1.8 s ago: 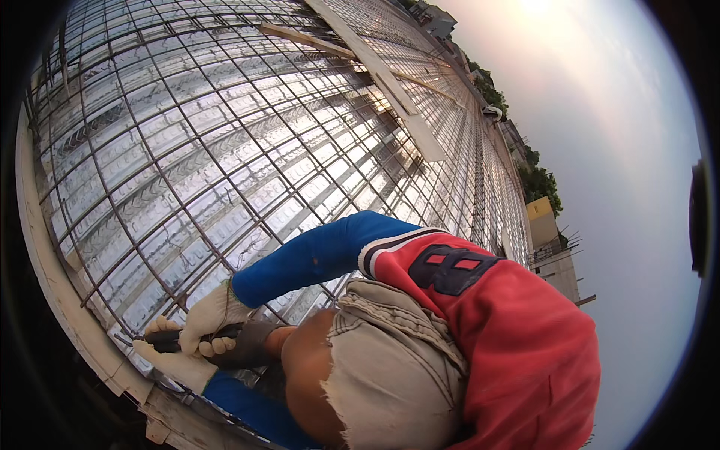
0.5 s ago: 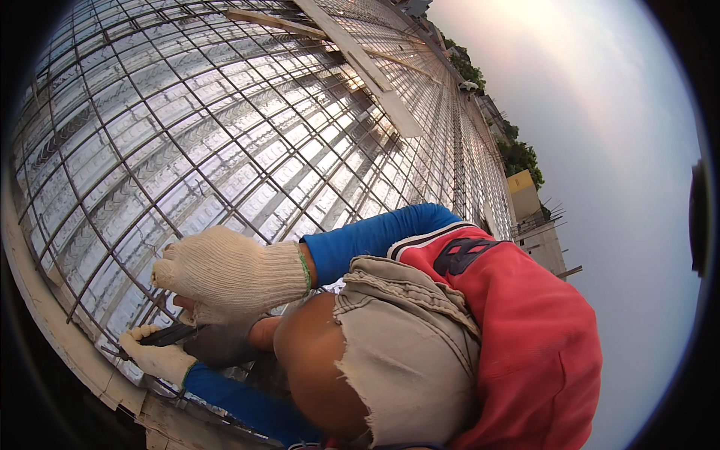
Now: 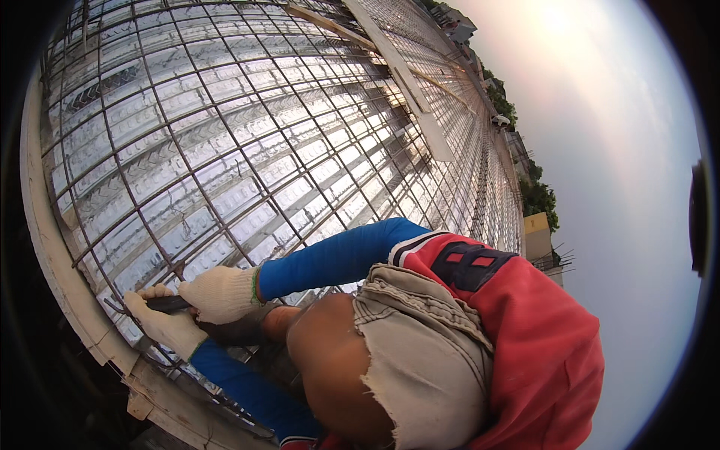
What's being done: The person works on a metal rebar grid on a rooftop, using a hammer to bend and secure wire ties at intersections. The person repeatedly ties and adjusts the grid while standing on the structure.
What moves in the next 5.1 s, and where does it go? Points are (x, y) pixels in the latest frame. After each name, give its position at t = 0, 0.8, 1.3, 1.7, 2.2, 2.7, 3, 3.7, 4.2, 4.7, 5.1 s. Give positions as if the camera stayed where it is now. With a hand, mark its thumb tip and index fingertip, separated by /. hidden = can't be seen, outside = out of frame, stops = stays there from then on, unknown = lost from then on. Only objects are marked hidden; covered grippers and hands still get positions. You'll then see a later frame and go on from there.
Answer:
black long-handled pincers: (169, 304) (179, 308) (185, 303) (188, 293) (176, 286) (177, 282) (157, 281) (166, 276) (175, 278) (180, 276) (172, 263)
left hand: (130, 294)/(148, 292) (139, 332)/(148, 301) (141, 309)/(156, 284) (148, 286)/(157, 283) (144, 278)/(157, 289) (140, 273)/(156, 280) (139, 269)/(151, 277) (134, 280)/(151, 283) (150, 272)/(159, 277) (150, 274)/(171, 271) (145, 254)/(160, 260)
right hand: (202, 316)/(199, 296) (197, 310)/(206, 315) (204, 301)/(218, 312) (210, 286)/(225, 298) (222, 290)/(204, 271) (238, 256)/(190, 231) (220, 288)/(195, 257) (207, 271)/(217, 259) (214, 273)/(220, 258) (216, 278)/(222, 263) (215, 263)/(220, 251)

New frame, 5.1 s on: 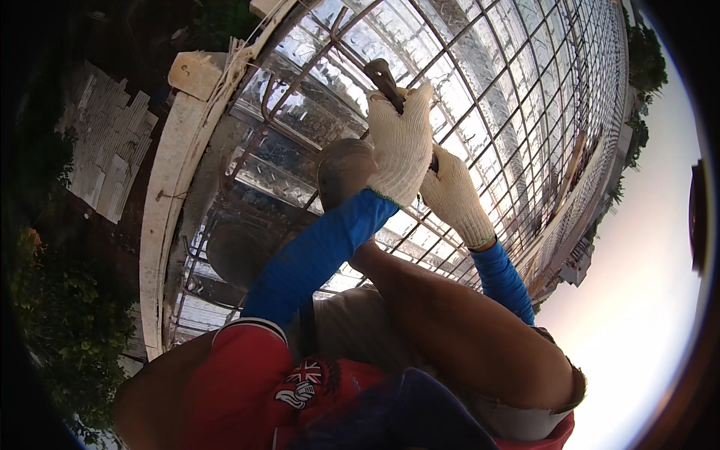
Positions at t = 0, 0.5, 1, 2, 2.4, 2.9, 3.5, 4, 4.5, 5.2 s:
black long-handled pincers: (407, 118) (438, 128) (450, 99) (523, 110) (508, 125) (534, 129) (511, 129) (468, 79) (431, 61) (419, 32)
short bent tie wire: hidden (367, 107) (316, 90) (301, 73) (316, 88) (342, 71) (316, 85) (428, 112) (361, 99) (375, 85)
left hand: (430, 93)/(417, 107) (394, 98)/(398, 108) (345, 79)/(337, 88) (332, 51)/(326, 70) (344, 70)/(334, 63) (365, 57)/(344, 61) (342, 72)/(329, 67) (459, 104)/(453, 108) (377, 76)/(369, 70) (384, 74)/(363, 71)
right hand: (415, 168)/(420, 168) (463, 191)/(449, 167) (488, 154)/(471, 144) (516, 216)/(507, 190) (504, 225)/(496, 206) (516, 239)/(511, 213) (509, 227)/(497, 202) (487, 160)/(477, 111) (441, 111)/(432, 76) (460, 56)/(444, 36)

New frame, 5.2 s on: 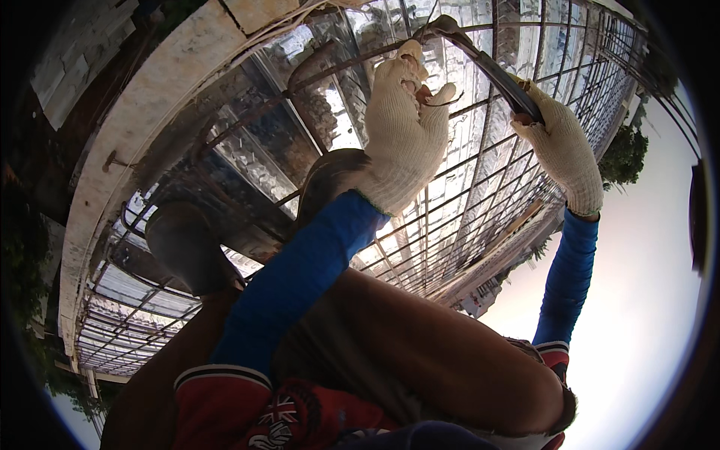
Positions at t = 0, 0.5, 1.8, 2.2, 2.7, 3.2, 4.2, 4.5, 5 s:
black long-handled pincers: (493, 70) (481, 75) (501, 58) (496, 55) (493, 54) (484, 53) (479, 71) (471, 77) (465, 76)
short bent tie wire: (428, 96) (391, 81) (385, 69) (379, 68) (377, 67) (369, 62) (389, 66) (390, 59) (401, 68)
left hand: (444, 91)/(424, 75) (431, 82)/(415, 76) (424, 77)/(411, 72) (416, 70)/(405, 93) (415, 66)/(405, 85) (422, 61)/(413, 61) (458, 83)/(423, 62) (453, 81)/(418, 54) (463, 86)/(421, 56)
right hand: (517, 116)/(512, 88) (498, 118)/(493, 105) (560, 99)/(555, 64) (570, 67)/(542, 18) (573, 80)/(527, 25) (536, 54)/(520, 14) (514, 103)/(517, 75) (491, 121)/(501, 97) (479, 139)/(488, 117)

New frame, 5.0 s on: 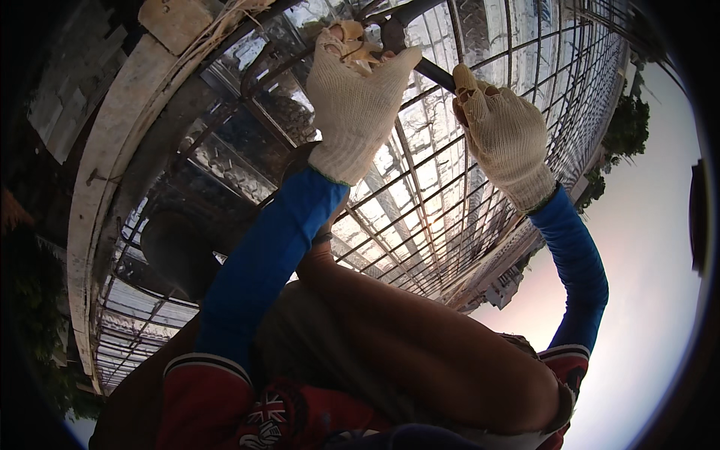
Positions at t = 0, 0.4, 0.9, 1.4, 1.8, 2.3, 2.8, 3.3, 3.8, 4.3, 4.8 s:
black long-handled pincers: (425, 51) (422, 54) (423, 55) (418, 64) (426, 80) (428, 90) (425, 89) (410, 97) (385, 100) (384, 83) (402, 114)
short bent tie wire: (353, 54) (347, 55) (348, 71) (343, 68) (345, 73) (363, 80) (365, 77) (352, 82) (336, 75) hidden hidden
left hand: (418, 59)/(374, 39) (408, 54)/(370, 37) (402, 52)/(367, 30) (393, 52)/(365, 30) (395, 52)/(367, 30) (408, 71)/(407, 74) (410, 69)/(409, 88) (395, 73)/(396, 92) (377, 76)/(375, 96) (417, 74)/(389, 88) (413, 64)/(383, 89)
right hand: (456, 114)/(461, 90) (435, 126)/(442, 108) (438, 127)/(443, 91) (424, 147)/(435, 105) (482, 50)/(485, 28) (484, 90)/(473, 40) (436, 173)/(470, 95) (417, 167)/(443, 114) (375, 174)/(416, 122) (402, 168)/(426, 119) (393, 173)/(403, 135)

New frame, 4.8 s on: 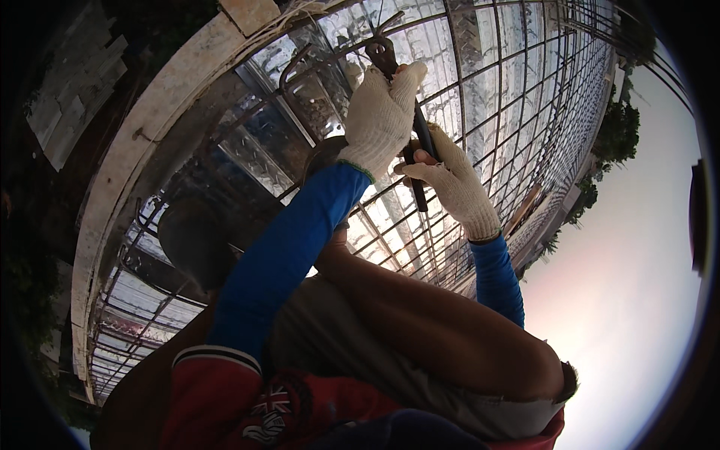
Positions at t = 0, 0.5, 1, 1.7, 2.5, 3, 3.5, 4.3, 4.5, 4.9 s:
black long-handled pincers: (412, 115) (412, 116) (418, 129) (412, 94) (425, 140) (400, 163) (372, 150) (373, 115) (391, 62) outside
short bent tie wire: hidden hidden hidden (373, 96) (378, 100) (380, 111) hidden hidden hidden hidden
left hand: (423, 71)/(394, 94) (424, 74)/(402, 96) (435, 87)/(416, 102) (402, 95)/(401, 114) (419, 107)/(403, 97) (411, 121)/(401, 110) (392, 118)/(381, 100) (422, 117)/(397, 101) (439, 77)/(401, 69) outside
right hand: (405, 165)/(411, 134) (405, 173)/(408, 134) (410, 187)/(414, 146) (425, 155)/(441, 115) (423, 189)/(434, 164) outside outside (406, 92)/(383, 45) (406, 36)/(379, 11) unknown

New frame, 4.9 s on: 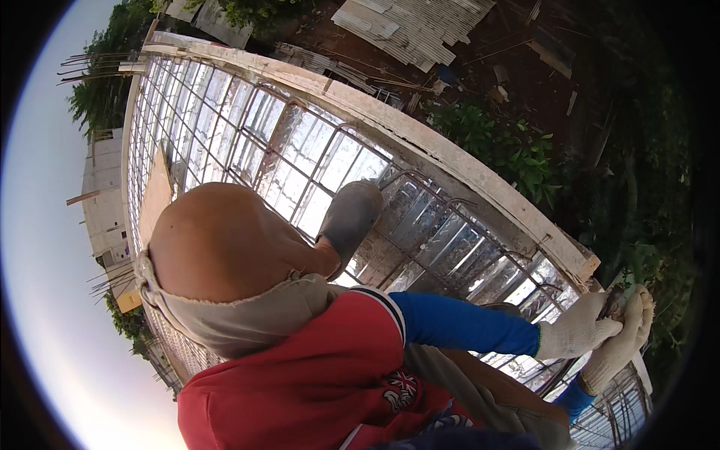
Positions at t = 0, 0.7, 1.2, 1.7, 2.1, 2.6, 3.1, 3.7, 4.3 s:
black long-handled pincers: (611, 306) (633, 365) (655, 331) (664, 165) (529, 84) (260, 36) outside (270, 104) (268, 133)

